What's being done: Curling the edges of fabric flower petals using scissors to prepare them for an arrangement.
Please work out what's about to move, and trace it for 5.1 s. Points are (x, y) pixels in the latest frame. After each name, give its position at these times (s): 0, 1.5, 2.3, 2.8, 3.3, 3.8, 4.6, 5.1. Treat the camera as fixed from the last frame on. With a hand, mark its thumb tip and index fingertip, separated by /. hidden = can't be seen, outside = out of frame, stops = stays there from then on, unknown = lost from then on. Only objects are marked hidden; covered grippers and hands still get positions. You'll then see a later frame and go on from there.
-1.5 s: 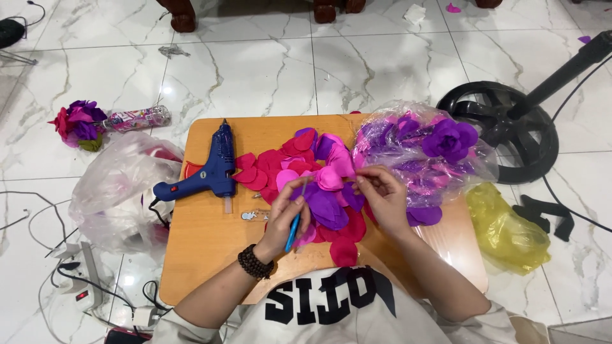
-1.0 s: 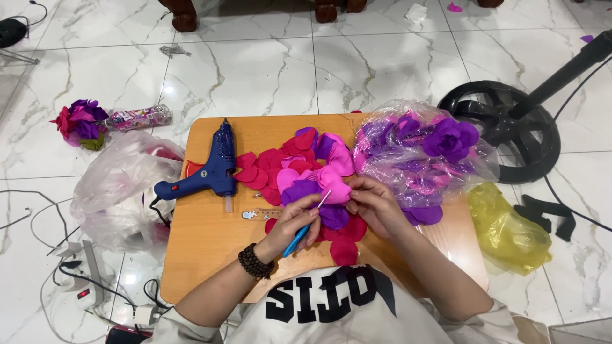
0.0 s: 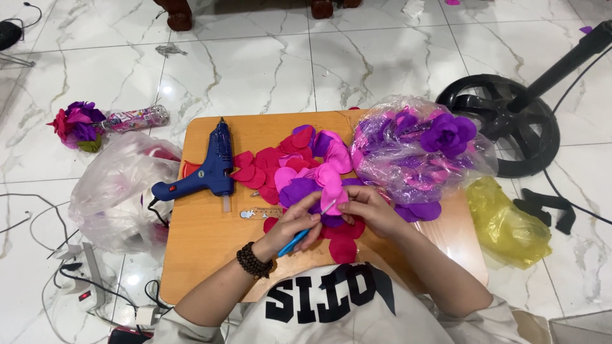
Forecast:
blue-handled scissors: (306, 229) (304, 226) (309, 227) (296, 217) (301, 222) (302, 216) (316, 237) (310, 226)
pink fabric petal: (334, 200) (334, 194) (332, 199) (336, 199) (333, 202) (321, 185) (341, 188) (332, 199)
left hand: (316, 216)/(332, 194) (311, 210)/(327, 184) (317, 214)/(334, 196) (303, 200)/(324, 178) (311, 208)/(332, 191) (307, 203)/(317, 182) (326, 227)/(332, 186) (317, 214)/(331, 192)
right hand: (337, 206)/(340, 209) (335, 202)/(333, 208) (333, 205)/(334, 211) (340, 203)/(341, 207) (341, 199)/(342, 186) (341, 195)/(345, 189) (339, 198)/(337, 182) (334, 208)/(333, 188)

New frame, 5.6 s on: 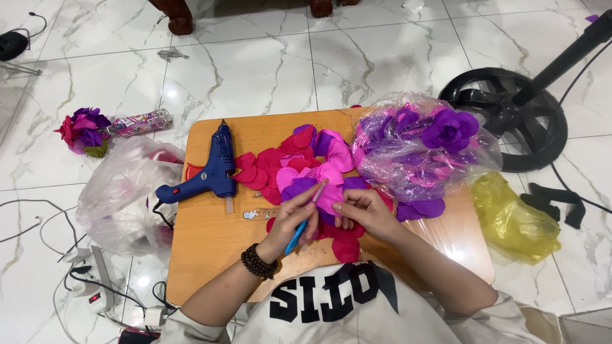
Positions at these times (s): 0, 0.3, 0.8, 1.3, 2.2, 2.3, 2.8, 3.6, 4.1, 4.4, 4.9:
blue-handled scissors: (305, 220) (304, 223) (294, 212) (290, 209) (290, 207) (290, 207) (305, 224) stops
pink fabric petal: hidden hidden hidden (336, 170) (337, 171) (335, 173) (338, 195) (330, 201) stops
left hand: (313, 207)/(329, 188) (312, 210)/(327, 179) (300, 197)/(313, 175) (291, 193)/(306, 176) unknown
right hand: (333, 207)/(336, 213) (334, 203)/(339, 208) (331, 204)/(335, 208) (343, 190)/(336, 182) (346, 200)/(331, 183) (348, 194)/(334, 182) (341, 194)/(364, 149) (336, 205)/(338, 209) (338, 200)/(342, 207) (335, 207)/(339, 213) (338, 199)/(340, 205)

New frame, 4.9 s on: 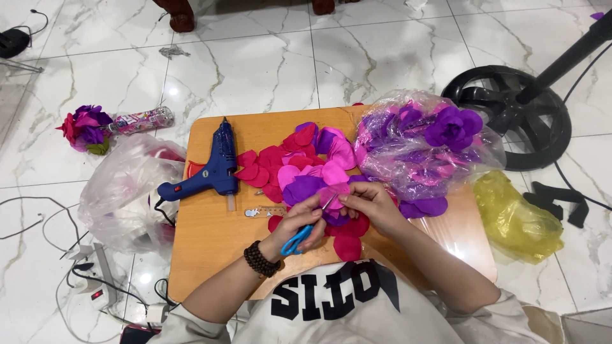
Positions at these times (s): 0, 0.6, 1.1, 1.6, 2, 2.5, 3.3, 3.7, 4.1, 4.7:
blue-handled scissors: (309, 225) (300, 216) (306, 223) (308, 221) (313, 227) (310, 228) (294, 209) (294, 209) (292, 206) (300, 208)
pink fabric petal: (333, 196) (342, 188) (348, 203) (333, 191) (331, 198) (336, 190) (335, 201) stops
left hand: (317, 211)/(336, 186) (307, 202)/(328, 184) (314, 214)/(339, 205) (314, 209)/(331, 187) (321, 215)/(338, 201) (317, 212)/(332, 182) (296, 194)/(308, 175) (295, 192)/(309, 179) (293, 189)/(307, 177) (302, 195)/(318, 183)
right hand: (339, 197)/(342, 203) (347, 187)/(344, 181) (349, 191)/(343, 186) (343, 200)/(335, 194) (335, 207)/(336, 208) (341, 198)/(342, 201) (349, 182)/(349, 176) (351, 187)/(342, 177) (351, 183)/(347, 179) (347, 188)/(351, 187)

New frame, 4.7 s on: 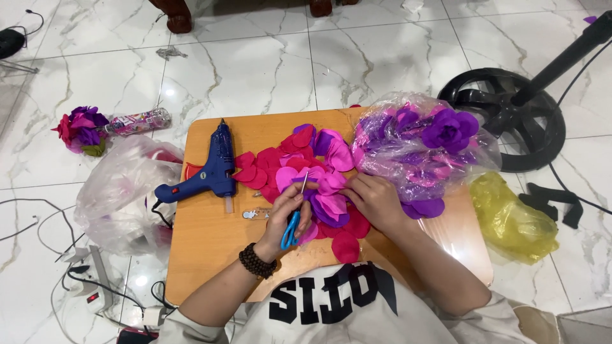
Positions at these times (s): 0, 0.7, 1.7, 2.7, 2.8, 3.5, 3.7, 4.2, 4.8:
blue-handled scissors: (297, 209) (302, 214) (308, 220) (312, 229) (313, 230) (308, 223) (302, 217) (308, 224) (296, 220)
pink fabric petal: hidden (342, 159) (340, 167) (340, 181) (336, 185) (328, 199) (332, 196) (328, 200) (339, 190)
left hand: (300, 196)/(315, 184) (306, 199)/(323, 183) (315, 208)/(330, 184) (323, 220)/(325, 177) (323, 221)/(326, 177) (318, 212)/(333, 199) (310, 205)/(324, 183) (315, 212)/(334, 193) (302, 205)/(325, 197)
right hand: (344, 189)/(348, 188) (357, 186)/(344, 176) (343, 189)/(335, 183) (356, 182)/(363, 161) (348, 186)/(353, 163) (333, 203)/(334, 209) (337, 199)/(338, 206) (333, 201)/(334, 209) (347, 189)/(341, 181)

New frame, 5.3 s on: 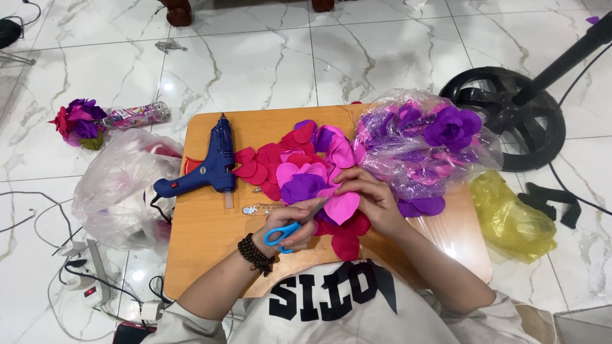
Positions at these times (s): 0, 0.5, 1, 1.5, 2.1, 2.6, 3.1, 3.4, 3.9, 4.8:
blue-handled scissors: (299, 223) (305, 221) (303, 218) (311, 225) (312, 229) (295, 208) (306, 219) (312, 224) (308, 222) (290, 203)
pink fabric petal: (341, 205) (330, 187) (329, 193) (331, 187) (326, 192) (328, 191) (339, 182) (333, 184) (319, 189) (336, 183)
left hand: (305, 212)/(328, 195) (312, 211)/(329, 186) (314, 205)/(328, 190) (318, 214)/(335, 194) (321, 216)/(337, 194) (301, 194)/(316, 171) (313, 205)/(330, 184) (322, 212)/(338, 193) (317, 209)/(335, 200) (290, 185)/(301, 165)
right hand: (348, 194)/(337, 190) (335, 203)/(328, 202) (337, 201)/(338, 211) (337, 198)/(337, 205) (334, 205)/(336, 211) (339, 202)/(340, 211) (349, 187)/(352, 184) (349, 191)/(344, 193) (343, 195)/(340, 191) (338, 189)/(342, 197)

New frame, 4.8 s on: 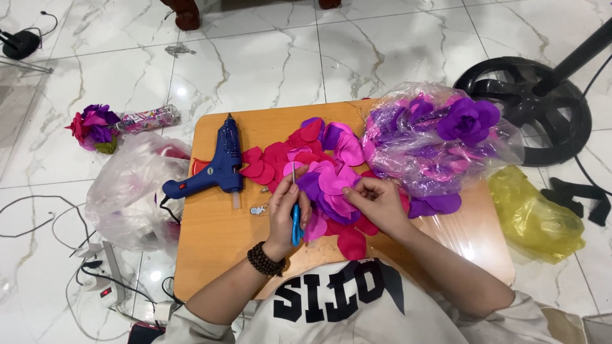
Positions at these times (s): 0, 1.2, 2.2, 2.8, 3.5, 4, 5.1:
blue-handled scissors: (295, 204) (329, 197) (307, 194) (302, 186) (299, 167) (304, 167) (303, 177)
pink fabric petal: (342, 183) (343, 204) stops
pink fabric petal: hidden hidden (344, 153) (344, 155) (345, 144) (331, 140) (310, 138)
left hand: (295, 186)/(306, 165) (340, 208)/(340, 200) (323, 190)/(318, 189) (319, 185)/(303, 185) (316, 148)/(320, 110) (314, 151)/(328, 123) (312, 159)/(330, 139)
right hand: (345, 189)/(349, 197) (302, 241)/(298, 227) (364, 206)/(384, 204) (351, 199)/(353, 189) (354, 141)/(353, 138) (343, 142)/(340, 137) (332, 138)/(333, 141)

